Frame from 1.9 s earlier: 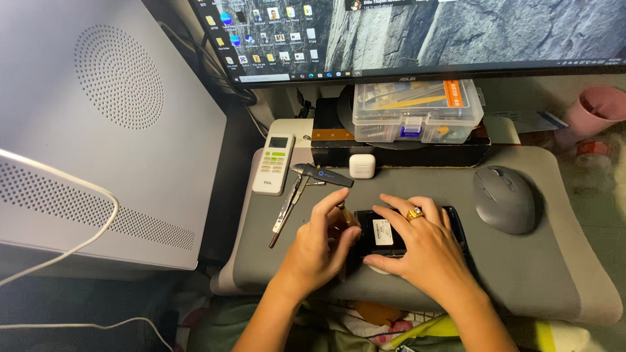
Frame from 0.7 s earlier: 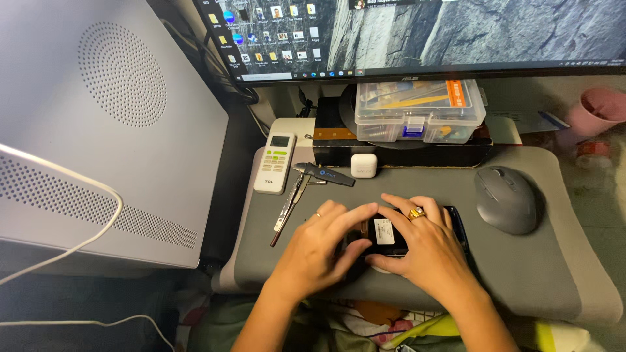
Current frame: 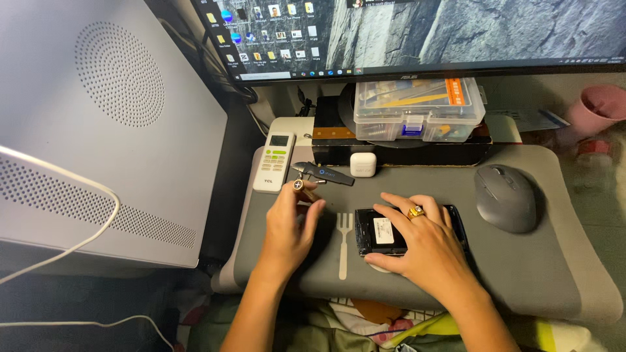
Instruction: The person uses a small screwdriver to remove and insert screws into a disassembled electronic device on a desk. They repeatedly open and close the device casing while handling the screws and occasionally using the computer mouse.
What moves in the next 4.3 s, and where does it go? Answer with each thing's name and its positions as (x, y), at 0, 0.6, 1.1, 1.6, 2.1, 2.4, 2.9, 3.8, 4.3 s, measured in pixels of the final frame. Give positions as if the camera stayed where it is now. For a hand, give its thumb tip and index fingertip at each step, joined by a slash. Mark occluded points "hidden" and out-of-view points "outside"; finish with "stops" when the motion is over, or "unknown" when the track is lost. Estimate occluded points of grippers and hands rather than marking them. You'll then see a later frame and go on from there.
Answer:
small brass-colored screwdriver: (307, 194) (317, 194) (347, 215) (351, 220) (358, 222) (360, 223) (339, 209) (312, 195) (334, 207)
left hand: (320, 203)/(314, 189) (332, 203)/(326, 197) (358, 231)/(353, 212) (361, 235)/(357, 216) (364, 238)/(365, 202) (364, 236)/(370, 204) (353, 227)/(331, 175) (327, 199)/(321, 196) (347, 223)/(329, 179)

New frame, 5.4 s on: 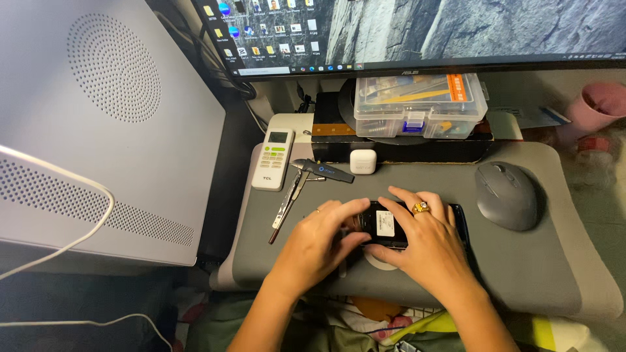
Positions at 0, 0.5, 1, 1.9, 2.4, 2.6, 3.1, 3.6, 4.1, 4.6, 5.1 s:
small brass-colored screwdriver: (356, 219) (355, 217) (346, 213) (301, 188) (284, 187) (307, 191) (324, 196) (354, 206) (372, 215) stops
black smartphone with back cover removed: (412, 224) (412, 225) (412, 225) (412, 244) (421, 259) (394, 248) (394, 239) stops
left hand: (365, 237)/(365, 204) (361, 229)/(365, 197) (351, 230)/(344, 188) (310, 194)/(307, 190) (296, 190)/(291, 187) (319, 201)/(313, 190) (334, 207)/(321, 173) (362, 218)/(354, 185) (372, 221)/(383, 197) (363, 217)/(378, 189) (367, 219)/(378, 188)
right hand: (368, 250)/(379, 201) (368, 251)/(385, 193) (369, 250)/(383, 198) (384, 240)/(398, 200) (408, 219)/(414, 203) (416, 215)/(426, 203) (422, 220)/(433, 202) (384, 225)/(377, 214) (388, 228)/(373, 214) (385, 223)/(378, 215) (386, 222)/(377, 214)

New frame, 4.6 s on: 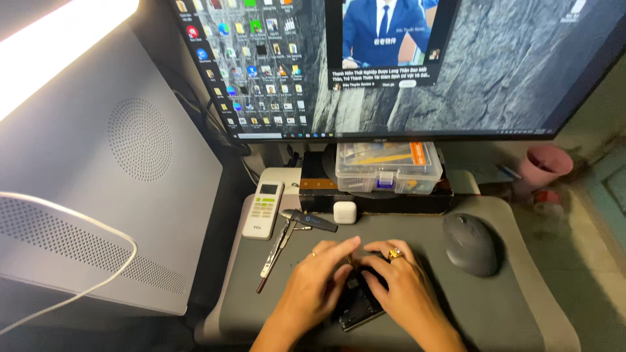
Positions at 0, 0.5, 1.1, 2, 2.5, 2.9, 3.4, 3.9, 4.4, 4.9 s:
small brass-colored screwdriver: (352, 261) (350, 261) (317, 247) (282, 233) (341, 267) (357, 276) (365, 288) (366, 289) (334, 267) (307, 249)
left hand: (344, 265)/(356, 241) (347, 267)/(356, 240) (330, 259)/(320, 223) (291, 244)/(291, 231) (348, 282)/(340, 242) (359, 291)/(358, 252) (371, 297)/(375, 273) (373, 300)/(377, 275) (373, 304)/(381, 274) (313, 261)/(316, 245)
right hand: (366, 272)/(359, 264) (366, 270)/(358, 263) (365, 271)/(358, 263) (366, 271)/(360, 264) (370, 266)/(364, 259) (372, 266)/(365, 258) (377, 272)/(365, 260) (378, 273)/(365, 259) (373, 267)/(365, 260) (370, 268)/(365, 260)

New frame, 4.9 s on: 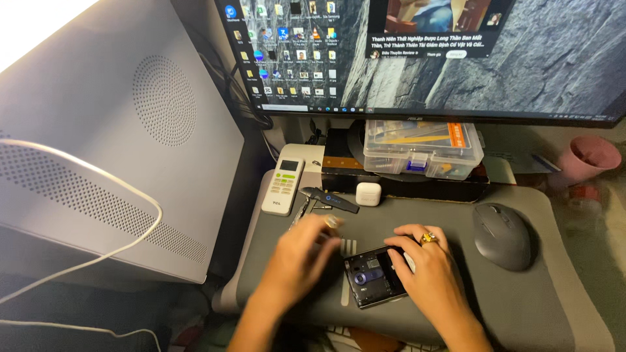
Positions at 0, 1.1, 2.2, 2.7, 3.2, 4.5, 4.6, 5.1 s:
small brass-colored screwdriver: (331, 228) (317, 220) (359, 248) (358, 245) (355, 244) (333, 219) (320, 216) (301, 216)
left hand: (336, 240)/(341, 224) (329, 233)/(324, 215) (370, 257)/(369, 233) (363, 250)/(369, 223) (363, 254)/(369, 221) (344, 233)/(341, 223) (334, 227)/(331, 218) (314, 224)/(310, 218)
right hand: (392, 252)/(387, 244) (395, 248)/(391, 242) (394, 249)/(392, 241) (395, 248)/(391, 241) (395, 248)/(392, 241) (407, 251)/(400, 241) (439, 241)/(433, 231) (479, 229)/(483, 206)

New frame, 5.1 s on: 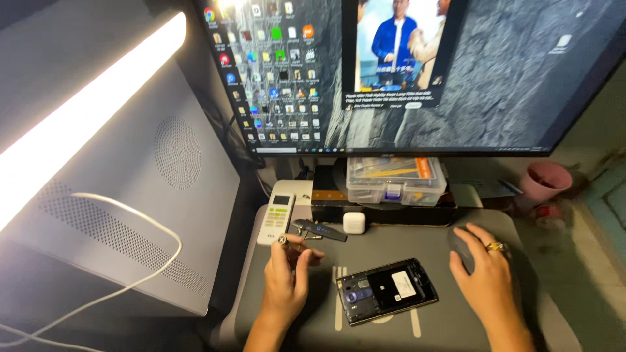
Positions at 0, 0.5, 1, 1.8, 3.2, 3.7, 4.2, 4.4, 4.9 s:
small brass-colored screwdriver: (294, 246) (310, 254) (321, 259) (321, 257) (324, 256) (320, 252) (329, 259) stops
left hand: (307, 253)/(303, 248) (321, 261)/(320, 253) (329, 265)/(329, 255) (331, 264)/(328, 253) (334, 266)/(333, 253) (329, 263)/(331, 252) (328, 266)/(330, 270) (332, 267)/(331, 270) (335, 268)/(335, 271)

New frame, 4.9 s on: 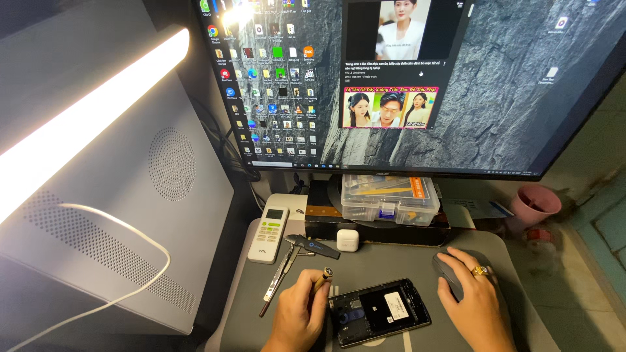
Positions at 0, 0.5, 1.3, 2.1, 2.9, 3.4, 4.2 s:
left hand: (325, 287)/(326, 290) (321, 286)/(325, 292) (326, 291)/(321, 297) (331, 294)/(322, 298) (332, 292)/(322, 303) stops

